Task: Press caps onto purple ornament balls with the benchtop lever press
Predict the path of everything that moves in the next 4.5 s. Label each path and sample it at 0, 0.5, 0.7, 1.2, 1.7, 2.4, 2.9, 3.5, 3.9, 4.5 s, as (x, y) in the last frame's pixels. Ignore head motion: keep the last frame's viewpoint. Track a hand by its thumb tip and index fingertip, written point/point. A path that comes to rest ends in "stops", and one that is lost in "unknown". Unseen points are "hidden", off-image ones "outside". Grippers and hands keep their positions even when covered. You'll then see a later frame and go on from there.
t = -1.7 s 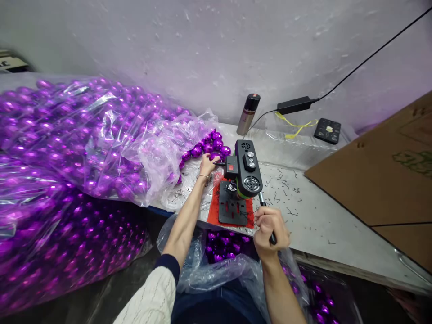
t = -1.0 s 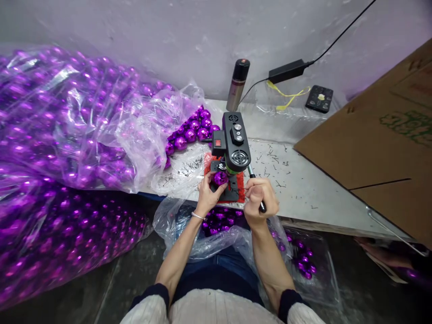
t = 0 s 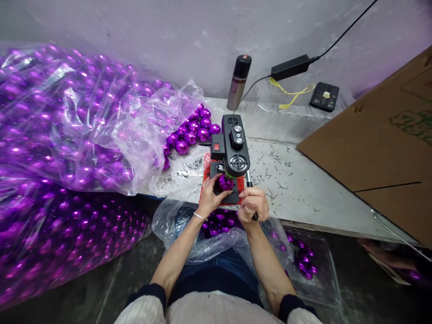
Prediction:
purple ornament ball: (225, 183) (225, 183) (226, 184) (222, 232) hidden hidden hidden hidden hidden hidden
purple ornament ball: (182, 147) (182, 147) (182, 147) (182, 147) (184, 148) (213, 181) (225, 182) stops
black press lever handle: (253, 209) (246, 207) (255, 209) (258, 207) (258, 206) (263, 203) (262, 205) (261, 207) (255, 208) (253, 208)
left hand: (232, 190)/(222, 175) (232, 190)/(222, 175) (231, 190)/(222, 174) (216, 194)/(202, 170) (193, 150)/(181, 139) (215, 178)/(208, 173) (230, 187)/(220, 172) (232, 190)/(224, 172) stops
right hand: (249, 202)/(240, 204) (245, 203)/(236, 204) (252, 196)/(241, 202) (249, 194)/(243, 203) (249, 194)/(244, 204) (254, 189)/(245, 199) (252, 192)/(244, 201) (252, 193)/(244, 201) (250, 199)/(242, 204) (249, 204)/(240, 204)

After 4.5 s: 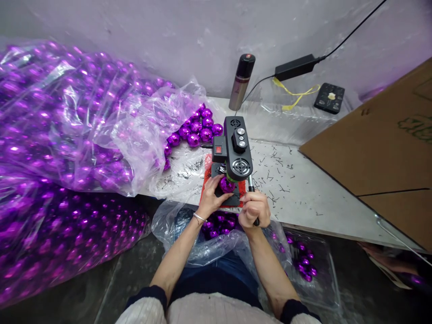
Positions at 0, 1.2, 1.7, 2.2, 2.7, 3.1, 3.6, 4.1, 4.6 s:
purple ornament ball: (227, 184) (222, 243) hidden hidden hidden hidden hidden hidden hidden
purple ornament ball: hidden hidden (180, 164) (215, 181) (221, 181) (226, 183) stops
black press lever handle: (254, 212) (261, 210) (259, 211) (259, 212) (259, 212) (266, 210) (261, 213) (260, 213) (255, 213)
left hand: (232, 193)/(224, 175) (191, 182)/(183, 170) (183, 160)/(178, 157) (221, 186)/(213, 175) (227, 189)/(216, 173) (233, 192)/(224, 174) stops
right hand: (251, 208)/(241, 208) (255, 198)/(247, 209) (253, 199)/(245, 209) (251, 199)/(244, 208) (251, 201)/(243, 209) (255, 196)/(246, 203) (252, 200)/(244, 206) (252, 201)/(243, 207) (251, 207)/(241, 208)

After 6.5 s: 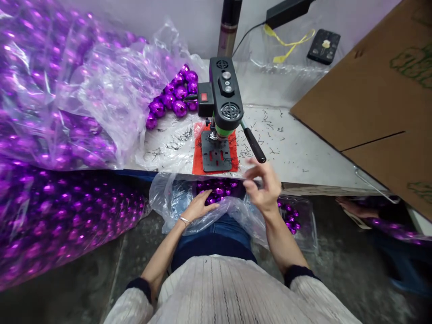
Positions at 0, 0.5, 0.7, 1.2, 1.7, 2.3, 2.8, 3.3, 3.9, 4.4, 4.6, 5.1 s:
clear plastic bag holding a few purple balls: (213, 203) (215, 202) (216, 214) (216, 215) (215, 215) (216, 201) (213, 214) (215, 214) (218, 215) (214, 207) stops
left hand: (218, 205)/(213, 190) (209, 225)/(212, 227) (219, 262)/(224, 255) (202, 255)/(206, 232) (201, 253)/(206, 236) (201, 232)/(208, 225) (193, 253)/(200, 248) (193, 224)/(194, 226) (199, 209)/(203, 195) (157, 132)/(154, 122) (159, 124)/(149, 115) (162, 122)/(152, 115)
right hand: (239, 181)/(248, 157) (242, 215)/(238, 219) (268, 226)/(266, 236) (263, 236)/(260, 243) (261, 236)/(257, 243) (254, 211)/(242, 204) (259, 231)/(253, 236) (252, 258)/(237, 235) (235, 197)/(233, 190) (189, 209)/(184, 206) (186, 212)/(181, 209) (197, 217)/(192, 214)

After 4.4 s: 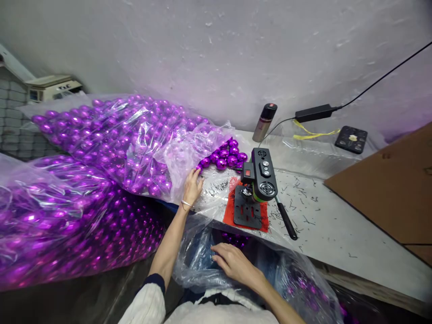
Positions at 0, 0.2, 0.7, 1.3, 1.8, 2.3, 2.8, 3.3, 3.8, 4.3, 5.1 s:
purple ornament ball: (198, 169) (198, 169) (202, 167) (230, 203) (240, 201) (247, 206) (249, 207) (250, 207) (249, 206) (249, 217) hidden
black press lever handle: (287, 221) (287, 221) (287, 221) (287, 221) (287, 221) (287, 221) (290, 225) (278, 231) (277, 231) (283, 230) (279, 231)
left hand: (202, 178)/(202, 170) (205, 171)/(199, 164) (207, 171)/(202, 164) (226, 198)/(228, 198) (247, 209)/(236, 195) (255, 214)/(246, 197) (256, 216)/(247, 198) (256, 215)/(247, 198) (255, 215)/(247, 198) (256, 235)/(247, 208) (215, 168)/(210, 161)
right hand: (214, 258)/(209, 252) (211, 261)/(206, 255) (220, 271)/(215, 265) (230, 268)/(225, 261) (233, 267)/(227, 260) (246, 264)/(238, 255) (270, 224)/(274, 214) (275, 224)/(266, 226) (271, 226)/(264, 227) (277, 219)/(268, 226) (274, 221)/(266, 226)

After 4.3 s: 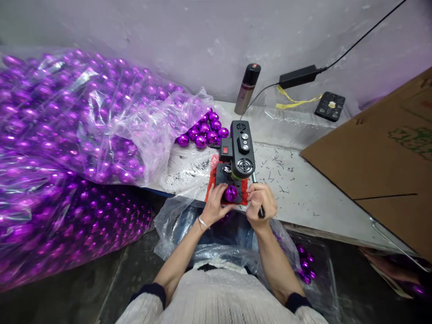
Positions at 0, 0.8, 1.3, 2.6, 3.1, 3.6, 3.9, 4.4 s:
purple ornament ball: (183, 140) (189, 144) (216, 184) (317, 267) (288, 272) hidden hidden hidden
black press lever handle: (259, 205) (255, 206) (266, 204) (266, 197) stops
left hand: (237, 210)/(228, 186) (195, 147)/(188, 140) (211, 180)/(215, 179) (258, 239)/(253, 236) (219, 210)/(209, 206) (201, 179)/(196, 177) (201, 150)/(197, 148) (207, 142)/(197, 136)
right hand: (254, 195)/(246, 202) (252, 197)/(244, 202) (260, 189)/(249, 195) (305, 265)/(318, 263) (297, 271)/(292, 270) (321, 258)/(314, 254) (264, 229)/(274, 220) (254, 217)/(272, 208)

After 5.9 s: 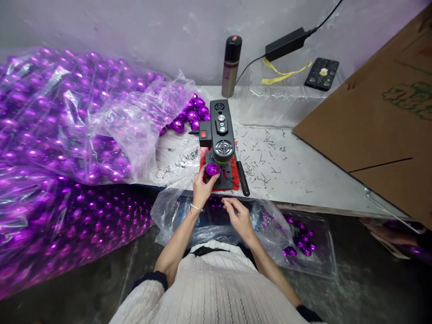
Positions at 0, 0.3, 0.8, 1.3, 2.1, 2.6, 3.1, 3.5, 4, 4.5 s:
purple ornament ball: (213, 170) (220, 169) (219, 169) (218, 169) (216, 172) (207, 221) hidden hidden hidden hidden
purple ornament ball: (196, 125) (196, 125) (196, 125) (196, 125) (196, 125) (196, 125) (192, 129) (204, 167) (216, 169) (219, 169)
black press lever handle: (242, 179) (242, 179) (243, 181) (239, 190) (248, 182) (244, 187) (243, 189) (247, 185) stops
left hand: (218, 174)/(208, 164) (225, 176)/(215, 162) (227, 177)/(217, 162) (227, 177)/(217, 163) (227, 181)/(218, 167) (198, 137)/(192, 133) (193, 121)/(194, 126) (206, 165)/(202, 158) (224, 177)/(215, 162) (225, 177)/(217, 161)
right hand: (226, 202)/(221, 201) (232, 204)/(226, 203) (231, 192)/(237, 179) (234, 191)/(231, 192) (240, 175)/(235, 186) (238, 180)/(233, 190) (238, 180)/(233, 190) (240, 175)/(233, 184) stops

